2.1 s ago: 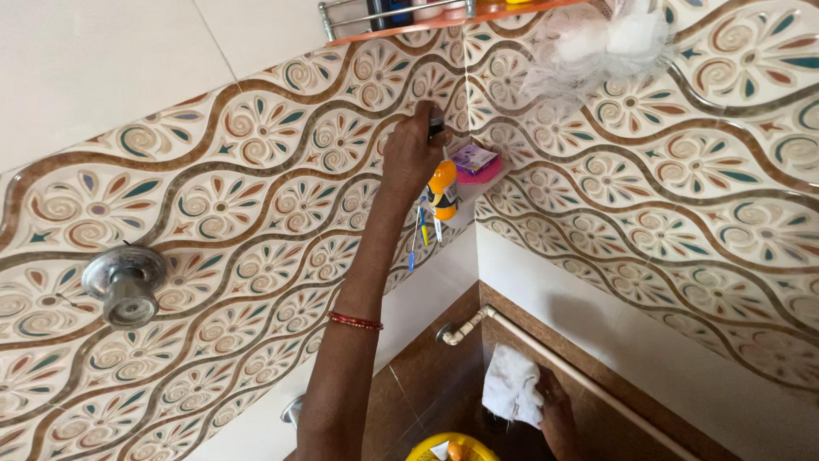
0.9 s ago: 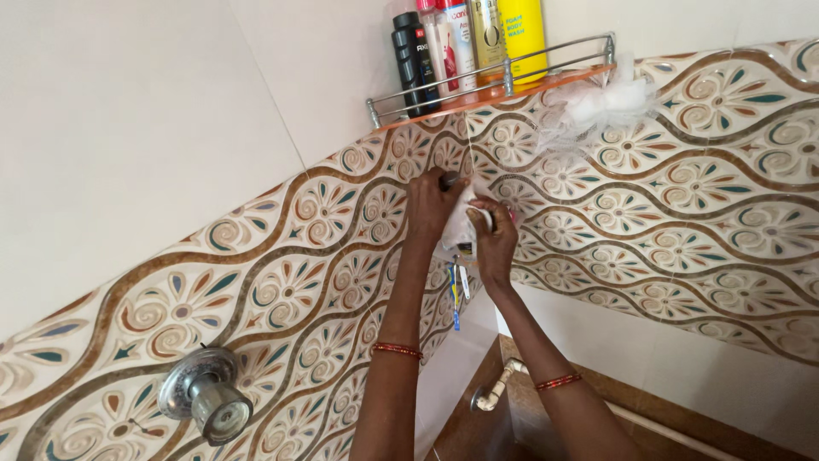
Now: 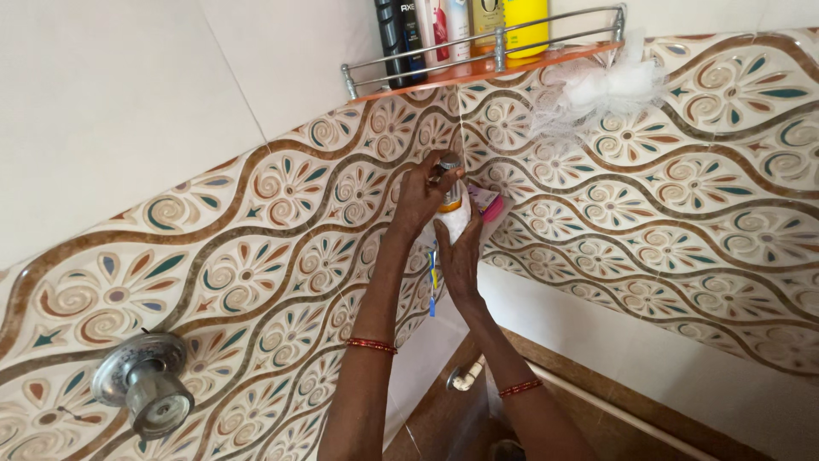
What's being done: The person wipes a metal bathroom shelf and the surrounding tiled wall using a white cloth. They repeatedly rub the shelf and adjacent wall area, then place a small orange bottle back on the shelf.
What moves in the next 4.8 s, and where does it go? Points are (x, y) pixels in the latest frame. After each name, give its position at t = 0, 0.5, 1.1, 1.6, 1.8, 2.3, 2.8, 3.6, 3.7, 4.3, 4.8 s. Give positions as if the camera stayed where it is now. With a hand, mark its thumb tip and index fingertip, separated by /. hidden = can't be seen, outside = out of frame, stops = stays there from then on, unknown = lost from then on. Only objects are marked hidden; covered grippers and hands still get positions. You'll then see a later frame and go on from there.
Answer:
white cloth: (456, 220) (474, 211) (432, 168) (472, 160) (493, 177) (473, 185) (470, 194) (462, 200) (460, 199) (451, 244) (465, 221)
left hand: (462, 171)/(455, 156) (459, 201)/(444, 189) (451, 211)/(438, 197) (456, 204)/(444, 195) (454, 206)/(441, 194) (446, 212)/(440, 190) (448, 219)/(440, 197) (455, 173)/(440, 161) (459, 171)/(437, 152) (460, 180)/(447, 155) (460, 181)/(451, 151)
right hand: (440, 224)/(472, 201) (474, 224)/(482, 207) (445, 165)/(447, 145) (489, 160)/(486, 147) (516, 176)/(516, 155) (489, 182)/(493, 164) (479, 192)/(485, 169) (456, 221)/(455, 198) (457, 224)/(455, 199) (453, 262)/(432, 243) (467, 230)/(474, 204)

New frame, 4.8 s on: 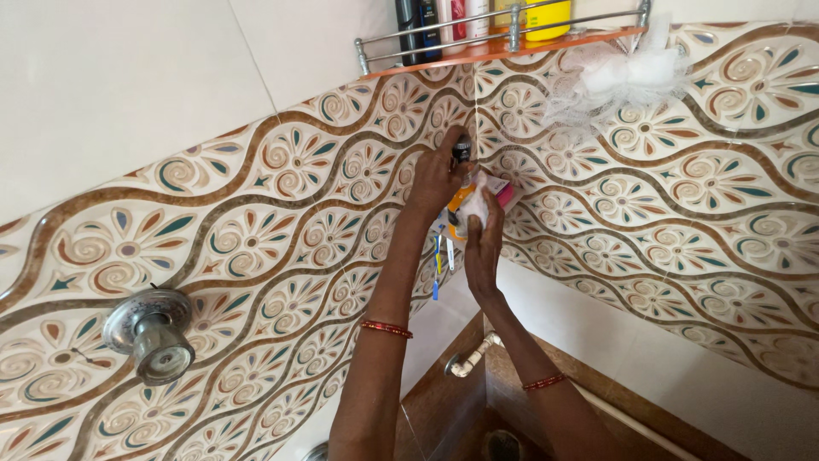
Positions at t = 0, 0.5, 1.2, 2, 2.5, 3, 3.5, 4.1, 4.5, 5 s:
white cloth: (473, 205) (482, 201) (481, 190) (484, 188) (490, 176) (476, 181) (480, 195) (482, 154) (438, 141) (445, 134)
left hand: (471, 165)/(464, 133) (471, 170)/(469, 136) (467, 173)/(464, 129) (467, 163)/(456, 140) (468, 194)/(452, 179) (465, 200)/(461, 177) (466, 199)/(458, 183) (465, 197)/(445, 178) (464, 199)/(447, 182) (470, 210)/(451, 180)
right hand: (474, 214)/(484, 188) (501, 186)/(483, 181) (490, 184)/(489, 178) (479, 195)/(488, 166) (494, 183)/(507, 161) (487, 160)/(477, 158) (488, 188)/(485, 177) (493, 153)/(502, 126) (428, 139)/(443, 122) (451, 114)/(457, 123)

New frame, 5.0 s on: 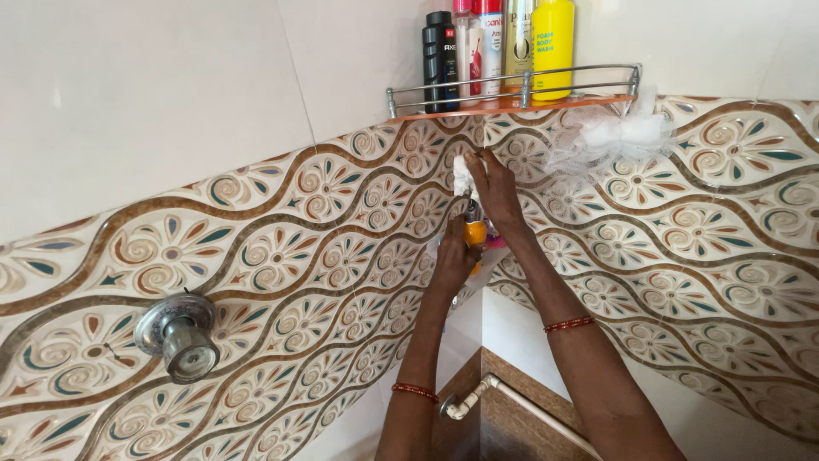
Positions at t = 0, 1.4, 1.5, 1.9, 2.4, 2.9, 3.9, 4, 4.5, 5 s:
white cloth: (463, 175) (493, 202) (493, 210) (488, 212) (468, 240) (490, 246) (475, 256) (481, 242) (479, 249) (491, 246)
left hand: (481, 244)/(465, 216) (473, 184)/(486, 171) (475, 188)/(478, 175) (477, 187)/(479, 173) (481, 188)/(476, 177) (479, 196)/(478, 182) (489, 193)/(475, 182) stops
right hand: (471, 158)/(473, 167) (473, 211)/(482, 193) (473, 216)/(481, 200) (478, 212)/(502, 189) (473, 266)/(458, 235) (485, 251)/(492, 235) (468, 272)/(471, 250) (469, 259)/(474, 240) (473, 262)/(477, 245) (496, 241)/(501, 225)

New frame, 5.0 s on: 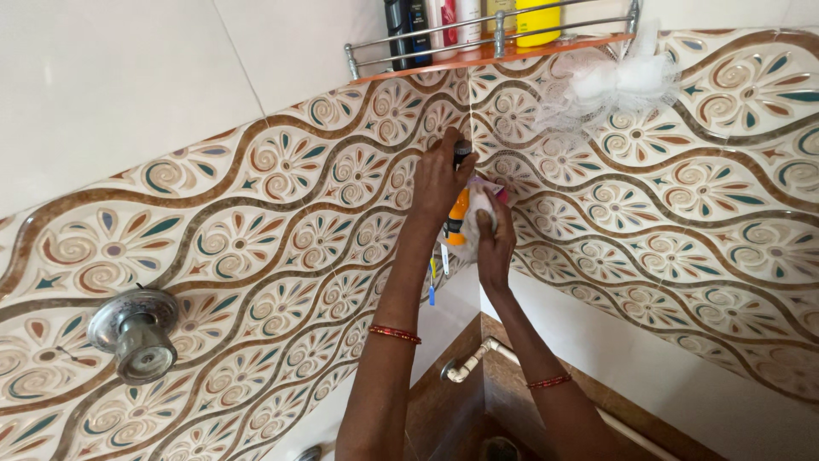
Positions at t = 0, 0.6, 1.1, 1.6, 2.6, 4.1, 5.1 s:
white cloth: (477, 215) (480, 215) (468, 226) (476, 211) (454, 220) (475, 206) (477, 199)
right hand: (482, 210)/(487, 191) (488, 202)/(484, 193) (462, 234)/(468, 215) (478, 202)/(482, 185) (448, 242)/(439, 219) (478, 231)/(462, 214) (479, 226)/(464, 206)

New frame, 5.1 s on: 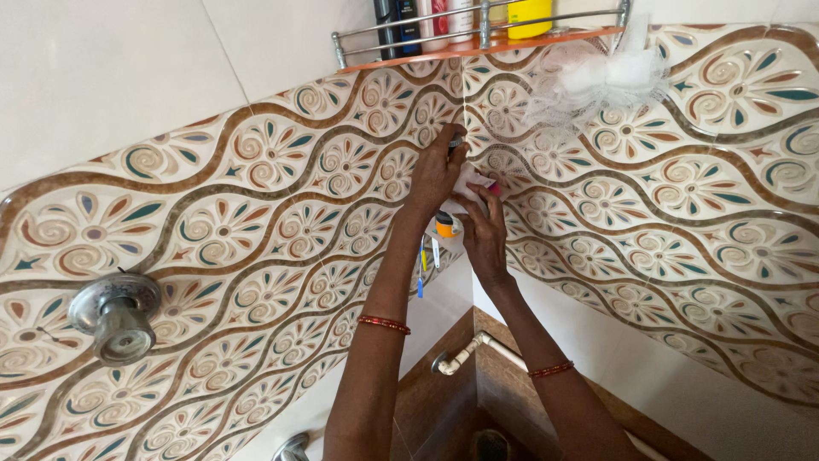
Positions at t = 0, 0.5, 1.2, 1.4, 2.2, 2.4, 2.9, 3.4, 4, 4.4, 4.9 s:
white cloth: (466, 191) (477, 208) (466, 190) (468, 213) (473, 196) (471, 196) (470, 174) (477, 192) (432, 138) (448, 147) (471, 182)
left hand: (464, 146)/(463, 134) (465, 146)/(448, 124) (462, 152)/(454, 133) (465, 155)/(456, 133) (460, 154)/(459, 131) (455, 152)/(457, 131) (456, 157)/(458, 133) (454, 181)/(438, 181) (446, 192)/(438, 176) (452, 191)/(439, 174) (445, 190)/(422, 145)
right hand: (468, 218)/(452, 198) (472, 211)/(482, 192) (472, 196)/(478, 182) (467, 217)/(468, 205) (479, 192)/(486, 178) (476, 192)/(476, 179) (475, 167)/(474, 158) (487, 193)/(500, 173) (432, 121)/(439, 115) (464, 120)/(449, 121) (482, 169)/(489, 156)

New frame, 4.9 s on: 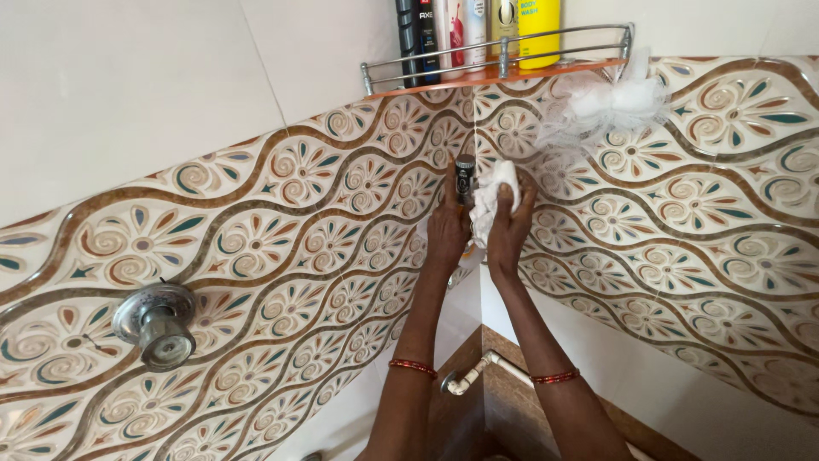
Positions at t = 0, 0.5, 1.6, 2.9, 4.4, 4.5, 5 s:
white cloth: (493, 199) (484, 211) (473, 220) (480, 216) (465, 226) (465, 236) (458, 238)
left hand: (466, 207)/(445, 165) (471, 202)/(461, 190) (482, 165)/(473, 145) (476, 163)/(468, 152) (474, 161)/(467, 157) (477, 163)/(468, 155) (476, 165)/(468, 138)
right hand: (504, 187)/(509, 175) (486, 212)/(491, 195) (470, 240)/(461, 216) (489, 212)/(489, 199) (457, 254)/(448, 241) (465, 252)/(451, 239) (448, 256)/(441, 242)

